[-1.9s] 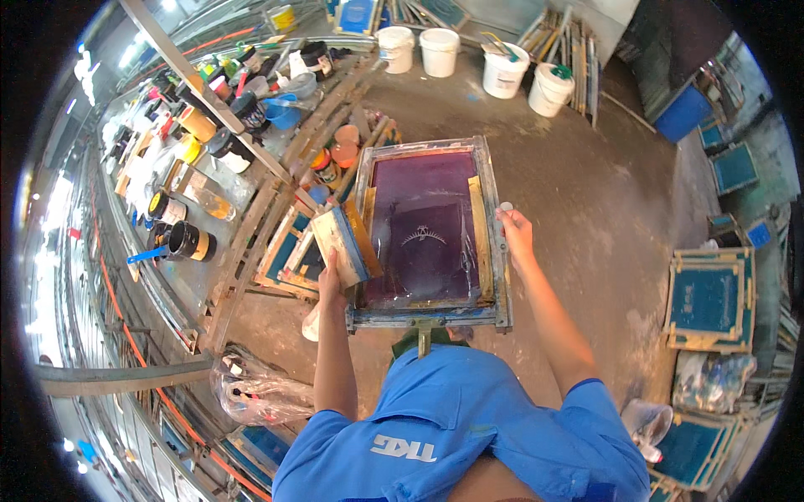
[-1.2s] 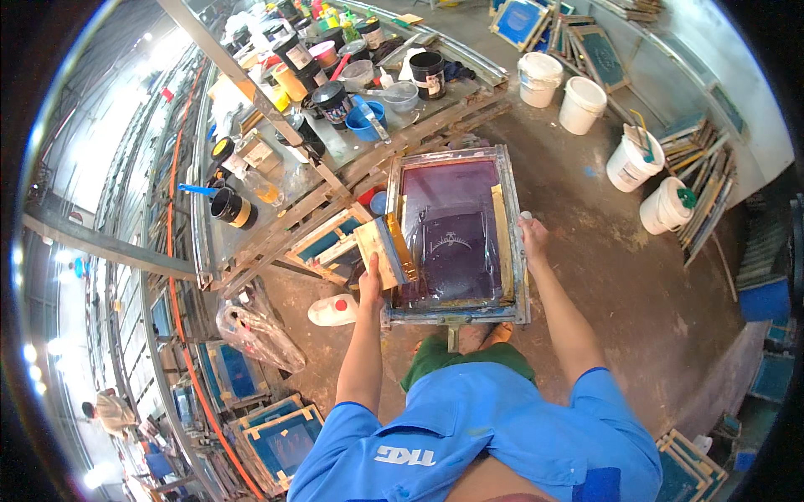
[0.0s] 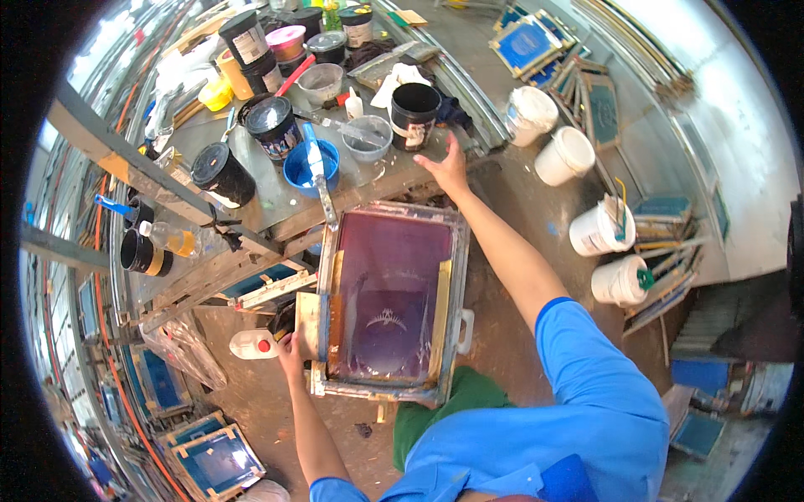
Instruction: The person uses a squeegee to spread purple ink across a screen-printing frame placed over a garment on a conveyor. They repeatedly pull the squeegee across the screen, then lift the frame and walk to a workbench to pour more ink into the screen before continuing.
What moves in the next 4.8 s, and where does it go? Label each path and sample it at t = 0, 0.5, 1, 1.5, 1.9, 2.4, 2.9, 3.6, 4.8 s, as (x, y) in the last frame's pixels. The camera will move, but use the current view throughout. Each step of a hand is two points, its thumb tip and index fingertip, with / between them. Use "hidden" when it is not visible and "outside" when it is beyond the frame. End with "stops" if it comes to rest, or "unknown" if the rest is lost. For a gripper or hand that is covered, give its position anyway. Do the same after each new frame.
clear plastic cup of gray ink: (367, 138) (367, 138) (367, 138) (367, 143) (409, 197) (389, 449) outside (340, 489) (229, 479)
long metal ink spatula: (334, 125) (334, 125) (324, 131) (325, 118) (429, 147) (459, 399) (419, 494) (283, 479) (207, 469)
open black ink tub: (413, 115) (428, 109) stops
left hand: (295, 334)/(292, 336) (383, 264)/(370, 260) (403, 181)/(356, 169) (387, 157)/(346, 157) (425, 219)/(385, 205) (405, 438)/(360, 435) (407, 492)/(359, 499) (371, 478)/(292, 462) (267, 482)/(214, 463)
right hand: (418, 155)/(449, 132) (424, 143)/(448, 114) (307, 122)/(310, 114) (314, 111)/(310, 102) (430, 152)/(422, 145) (497, 391)/(494, 387) (435, 497)/(427, 489) outside/(261, 480) (306, 318)/(314, 300)

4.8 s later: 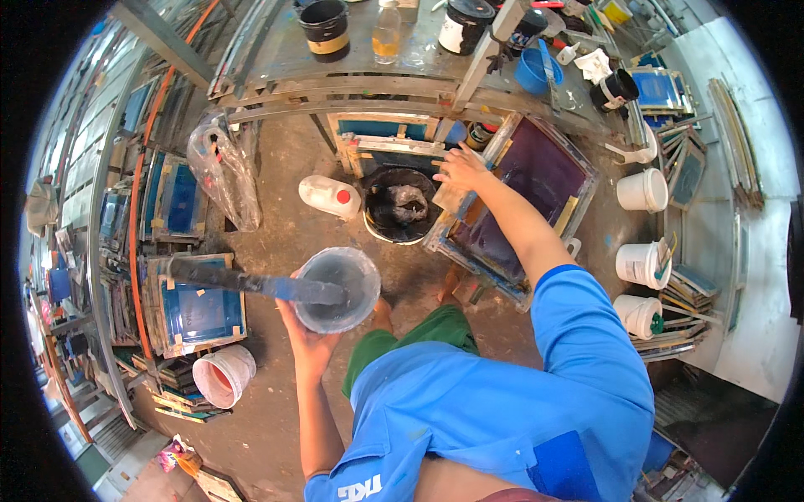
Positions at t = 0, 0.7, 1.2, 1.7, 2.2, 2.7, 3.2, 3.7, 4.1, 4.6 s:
wooden-handled squeegee: (455, 196) (557, 178) (534, 181) (508, 238) (486, 291) (569, 210) (545, 242) (494, 239) (517, 233) (496, 240)
clear plastic cup of gray ink: (335, 290) (410, 211) (395, 221) (427, 220) (440, 225) (427, 227) (436, 217) (435, 213) (437, 219) (434, 238)
long metal ink spatula: (258, 284) (314, 178) (307, 195) (339, 183) (360, 168) (339, 190) (352, 180) (355, 171) (362, 173) (359, 199)
left hand: (351, 320)/(287, 273) (411, 252)/(347, 184) (393, 264)/(329, 195) (416, 259)/(372, 182) (420, 261)/(389, 183) (418, 259)/(378, 198) (427, 254)/(380, 181) (425, 248)/(378, 176) (420, 253)/(390, 188) (422, 267)/(391, 209)
right hand: (436, 178)/(445, 169) (559, 185)/(564, 173) (540, 187)/(539, 176) (512, 243)/(503, 235) (490, 305)/(491, 288) (560, 218)/(566, 220) (536, 255)/(544, 247) (488, 260)/(495, 242) (522, 242)/(526, 228) (495, 240)/(494, 224)

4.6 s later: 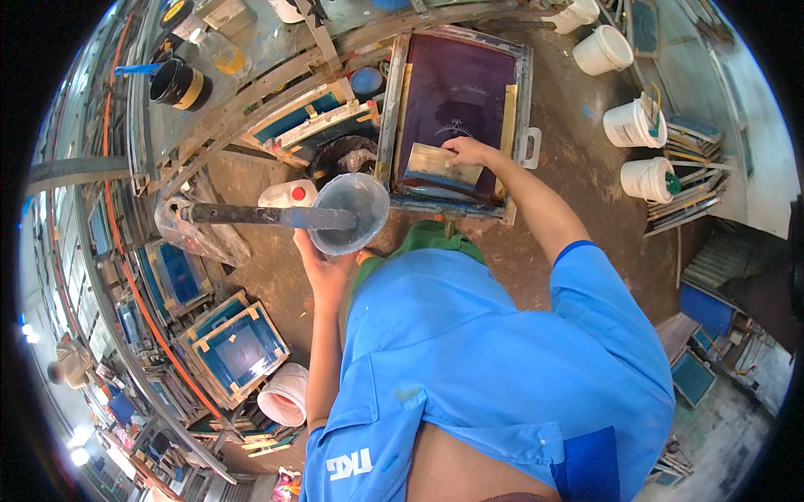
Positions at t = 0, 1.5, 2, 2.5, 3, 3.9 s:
wooden-handled squeegee: (443, 169) (632, 90) (597, 44) (580, 60) (572, 47) (527, 53)
clear plastic cup of gray ink: (348, 215) (464, 62) (404, 26) (355, 44) (351, 69) (375, 93)
long metal ink spatula: (269, 217) (424, 9) outside outside (252, 40) (288, 48)
left hand: (359, 243)/(303, 207) (494, 107)/(410, 8) (464, 73)/outside (414, 97)/outside (393, 123)/(282, 61) (409, 128)/(319, 72)
right hand: (445, 168)/(439, 153) (616, 136)/(677, 122) (581, 88)/(629, 81) (569, 91)/(595, 73) (582, 90)/(619, 62) (548, 107)/(576, 62)

